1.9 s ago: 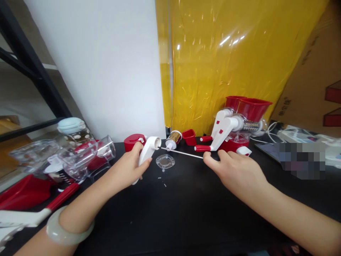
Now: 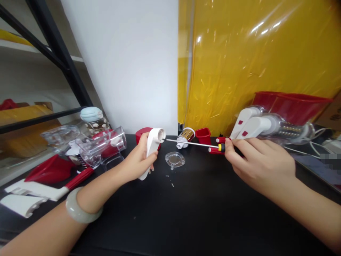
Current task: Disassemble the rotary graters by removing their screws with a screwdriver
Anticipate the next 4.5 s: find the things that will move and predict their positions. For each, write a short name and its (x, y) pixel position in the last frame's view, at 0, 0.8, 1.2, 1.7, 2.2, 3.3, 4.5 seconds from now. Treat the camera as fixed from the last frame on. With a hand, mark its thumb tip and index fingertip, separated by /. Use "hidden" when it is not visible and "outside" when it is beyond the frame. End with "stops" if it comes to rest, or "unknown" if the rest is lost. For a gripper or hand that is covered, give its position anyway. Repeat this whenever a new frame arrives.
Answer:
black and yellow screwdriver: (211, 146) (209, 153) (208, 153) (210, 149) (206, 150) (209, 150) (206, 152)
right hand: (233, 151)/(225, 147) (223, 160)/(226, 160) (233, 159)/(220, 154) (234, 153)/(223, 153) (230, 156)/(216, 141) (225, 154)/(228, 149) (220, 158)/(222, 153)

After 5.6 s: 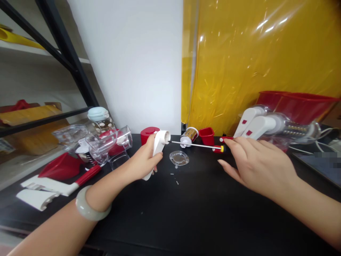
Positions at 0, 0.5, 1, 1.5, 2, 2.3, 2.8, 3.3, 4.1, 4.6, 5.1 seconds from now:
right hand: (223, 155)/(228, 143) (234, 151)/(227, 147) (232, 149)/(236, 142) (240, 150)/(227, 145) (225, 155)/(225, 143) (235, 151)/(225, 148) (225, 156)/(236, 152) (238, 150)/(229, 149) (228, 153)/(231, 144) (232, 150)/(231, 149) (225, 154)/(234, 147)

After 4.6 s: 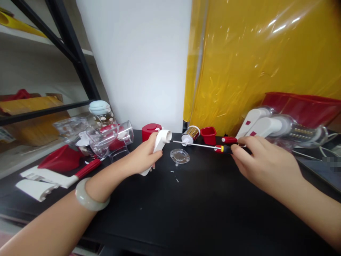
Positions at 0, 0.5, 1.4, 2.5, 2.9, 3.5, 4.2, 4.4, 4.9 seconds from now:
black and yellow screwdriver: (214, 147) (215, 148) (213, 156) (203, 171) (214, 148) (213, 148) (213, 149) (212, 148) (216, 149)
right hand: (236, 150)/(234, 149) (228, 154)/(237, 147) (232, 154)/(232, 154) (220, 171)/(217, 169) (229, 155)/(229, 151) (229, 154)/(230, 150) (225, 157)/(225, 145) (228, 154)/(225, 145) (231, 152)/(235, 144)

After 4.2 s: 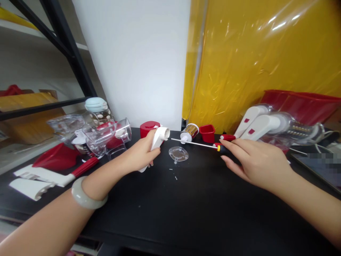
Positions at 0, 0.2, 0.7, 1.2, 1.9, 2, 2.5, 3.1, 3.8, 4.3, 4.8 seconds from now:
white plastic crank handle: (157, 142) (157, 142) (158, 142) (157, 142) (157, 142) (157, 142) (158, 144) (161, 146) (167, 145) (165, 144) (163, 145)
black and yellow screwdriver: (211, 146) (211, 146) (214, 147) (213, 145) (212, 143) (213, 143) (215, 143) (214, 158) (190, 184) stops
left hand: (159, 150)/(161, 133) (159, 150)/(161, 133) (160, 151)/(162, 134) (159, 151)/(161, 133) (158, 150)/(161, 134) (158, 151)/(162, 136) (159, 153)/(164, 137) (158, 155)/(171, 139) (166, 154)/(177, 137) (166, 154)/(172, 139) (165, 154)/(170, 141)
right hand: (223, 154)/(224, 142) (226, 151)/(224, 143) (229, 149)/(233, 142) (238, 148)/(228, 145) (231, 148)/(232, 141) (233, 146)/(231, 140) (239, 145)/(232, 140) (232, 152)/(225, 150) (208, 185)/(205, 180) (183, 150)/(181, 148) (176, 145)/(175, 147)

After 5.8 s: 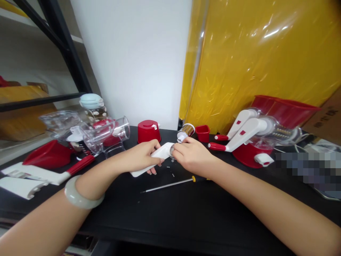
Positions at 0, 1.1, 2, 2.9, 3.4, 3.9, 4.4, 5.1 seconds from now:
white plastic crank handle: (159, 154) (159, 152) (159, 150) (161, 150) (162, 151) (160, 150) (161, 150) (156, 144)
left hand: (165, 161)/(161, 154) (166, 156)/(161, 153) (166, 153)/(159, 149) (167, 155)/(161, 150) (169, 156)/(164, 151) (170, 152)/(162, 148) (169, 153)/(165, 150) (162, 151)/(160, 144)
right hand: (176, 151)/(175, 155) (174, 150)/(174, 152) (177, 147)/(177, 150) (177, 148)/(177, 152) (177, 149)/(177, 150) (179, 145)/(179, 149) (180, 146)/(177, 146) (183, 169)/(180, 172)

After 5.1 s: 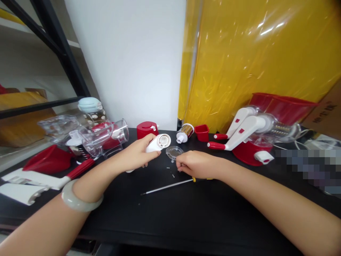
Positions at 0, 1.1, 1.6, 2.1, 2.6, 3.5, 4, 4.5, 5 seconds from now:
black and yellow screwdriver: (184, 182) (208, 145) (205, 145) (203, 147) (204, 147) (206, 151) (207, 154) (211, 151) (207, 155)
left hand: (161, 152)/(159, 145) (162, 147)/(160, 141) (160, 141)/(157, 137) (162, 144)/(158, 140) (162, 144)/(159, 138) (162, 146)/(156, 145) (163, 147)/(156, 147) (165, 149)/(158, 147) (163, 150)/(156, 150)
right hand: (183, 169)/(180, 173) (223, 155)/(225, 151) (222, 153)/(220, 147) (220, 155)/(219, 149) (221, 155)/(218, 149) (229, 158)/(222, 159) (225, 161)/(222, 156) (232, 155)/(229, 162) (230, 165)/(225, 158)

